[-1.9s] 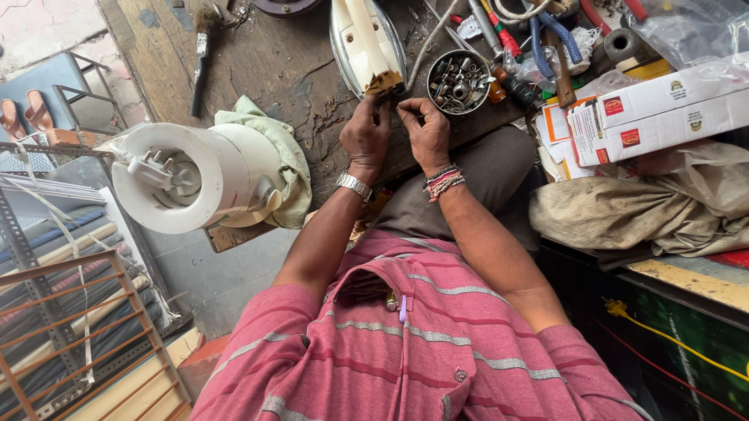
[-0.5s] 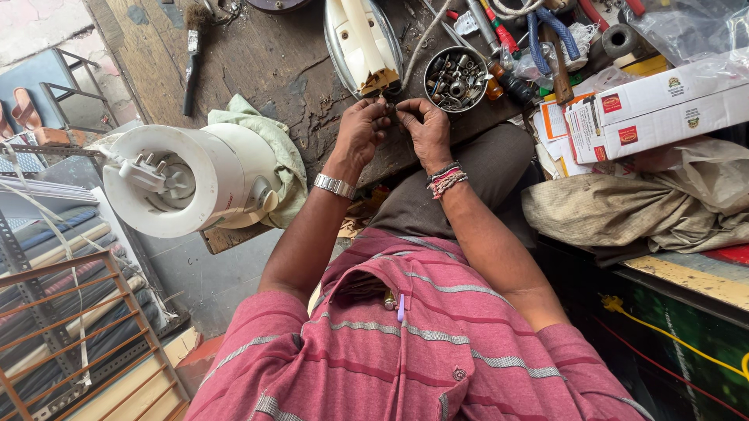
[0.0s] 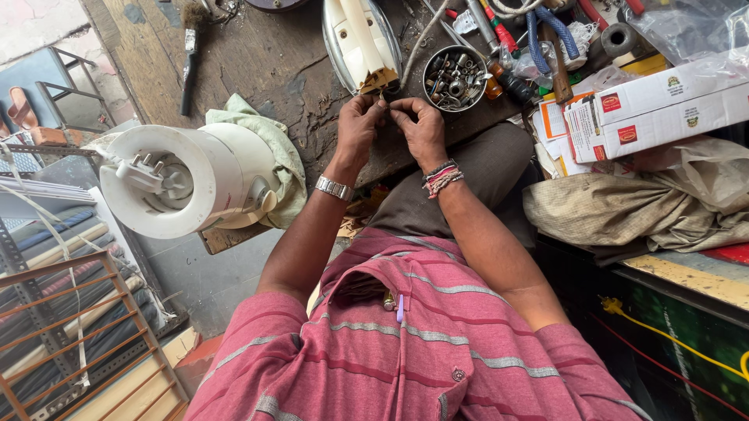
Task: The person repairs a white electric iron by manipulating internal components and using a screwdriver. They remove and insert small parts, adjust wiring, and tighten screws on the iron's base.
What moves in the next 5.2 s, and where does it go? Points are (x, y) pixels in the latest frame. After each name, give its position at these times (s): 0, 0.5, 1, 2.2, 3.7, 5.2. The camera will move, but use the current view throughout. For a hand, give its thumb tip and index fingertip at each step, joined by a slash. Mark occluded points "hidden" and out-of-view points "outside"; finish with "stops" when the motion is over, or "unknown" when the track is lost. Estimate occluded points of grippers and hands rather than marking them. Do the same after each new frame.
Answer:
left hand: (384, 102)/(383, 102) (383, 101)/(384, 101) (368, 101)/(351, 80) (374, 99)/(373, 91) (384, 103)/(384, 96) (379, 97)/(377, 96)
right hand: (392, 111)/(392, 106) (393, 109)/(394, 101) (383, 100)/(384, 94) (383, 93)/(384, 86) (396, 106)/(394, 99) (405, 66)/(405, 67)

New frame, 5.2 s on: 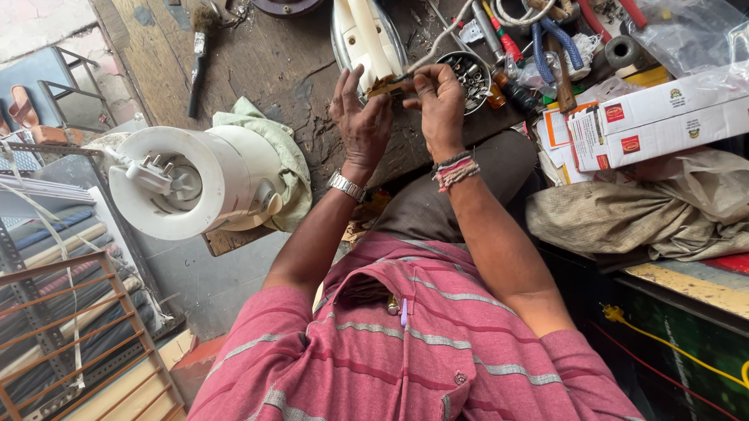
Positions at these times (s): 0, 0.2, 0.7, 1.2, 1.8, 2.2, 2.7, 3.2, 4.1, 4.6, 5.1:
left hand: (387, 104)/(386, 103) (389, 101)/(387, 101) (392, 112)/(390, 107) (386, 113)/(388, 111) (387, 116)/(387, 113) (389, 120)/(390, 113) (386, 119)/(391, 108) (379, 101)/(368, 61) (375, 96)/(368, 59) (383, 100)/(384, 93) (387, 104)/(383, 98)
right hand: (415, 75)/(414, 75) (408, 104)/(409, 102) (401, 112)/(400, 105) (392, 111)/(393, 107) (390, 110)/(396, 98) (391, 108)/(393, 101) (391, 105)/(392, 98) (393, 102)/(394, 94) (393, 98)/(397, 90) (393, 99)/(394, 89) (391, 100)/(391, 88)

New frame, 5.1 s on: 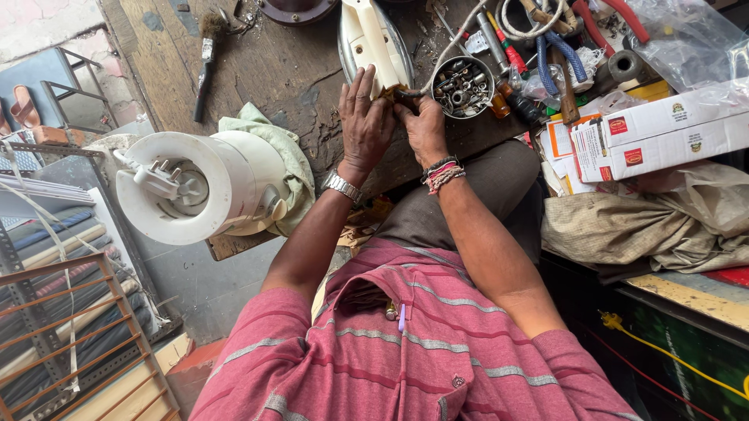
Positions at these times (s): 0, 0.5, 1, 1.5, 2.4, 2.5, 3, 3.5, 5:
screwdriver with black and orange handle: (504, 88) (504, 88) (504, 88) (504, 88) (504, 88) (504, 88) (504, 88) (508, 90) (434, 162)
left hand: (391, 109)/(387, 103) (389, 105)/(387, 98) (384, 107)/(379, 95) (382, 108)/(373, 67) (385, 105)/(377, 68) stops
right hand: (395, 105)/(395, 93) (396, 104)/(397, 93) (397, 103)/(400, 95) (396, 102)/(401, 96) (406, 110)/(404, 103) (421, 122)/(417, 111) (527, 113)/(537, 98) (516, 115)/(519, 90) (436, 180)/(447, 160)

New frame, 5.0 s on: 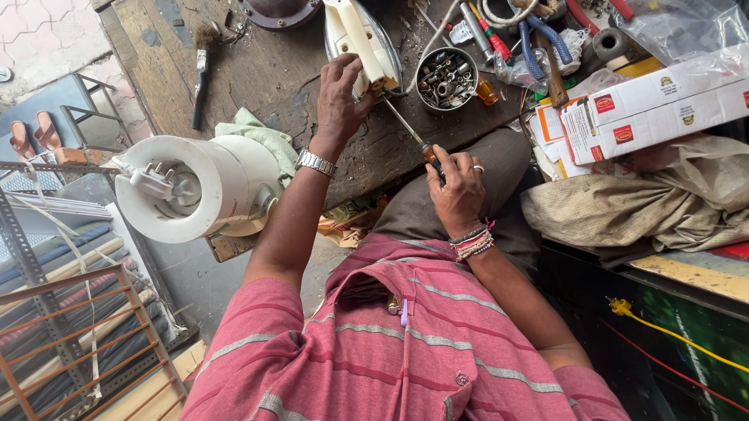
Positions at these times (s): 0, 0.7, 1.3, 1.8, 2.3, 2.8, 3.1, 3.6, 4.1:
right hand: (428, 167)/(437, 146) (421, 165)/(436, 143) (422, 164)/(436, 145) (423, 162)/(437, 145) (422, 163)/(437, 146) (420, 158)/(438, 145) stops

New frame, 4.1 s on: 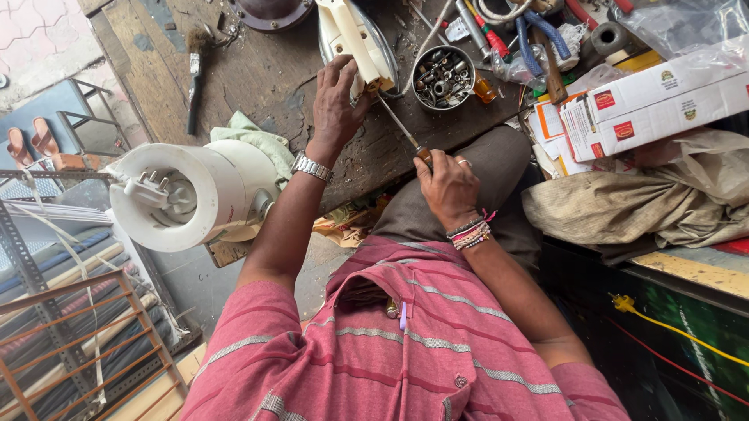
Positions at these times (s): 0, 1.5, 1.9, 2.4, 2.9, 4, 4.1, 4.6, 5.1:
white electric iron: (357, 46) (359, 49) (359, 51) (357, 55) (365, 80) (375, 4) (371, 1) (364, 3) (361, 4)
screwdriver with black and orange handle: (420, 150) (434, 160) (436, 160) (445, 154) (444, 121) (456, 5) outside outside outside
left hand: (369, 97)/(359, 62) (376, 97)/(358, 58) (380, 95)/(356, 53) (373, 66)/(373, 47) (358, 28)/(361, 17) (387, 50)/outside (383, 46)/outside (382, 40)/outside (378, 34)/outside
right hand: (412, 162)/(431, 156) (431, 173)/(447, 164) (431, 172)/(447, 163) (432, 179)/(452, 159) (413, 151)/(441, 129) (423, 33)/(452, 18) (456, 18)/outside outside outside

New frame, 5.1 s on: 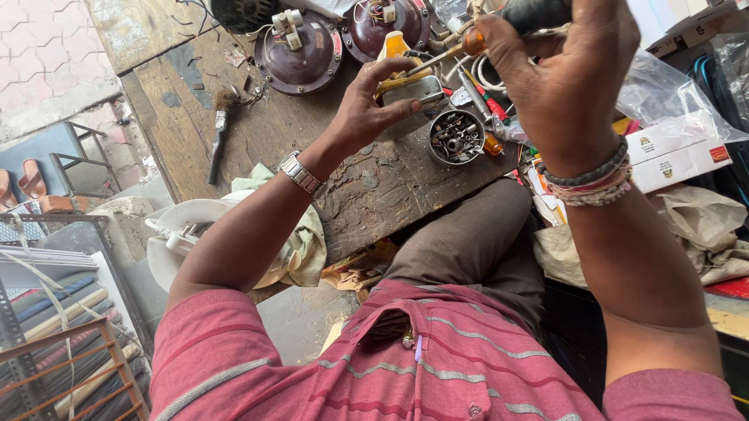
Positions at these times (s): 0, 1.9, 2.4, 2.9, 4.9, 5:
screwdriver with black and orange handle: (472, 43) hidden (427, 42) hidden (432, 37) (427, 42)

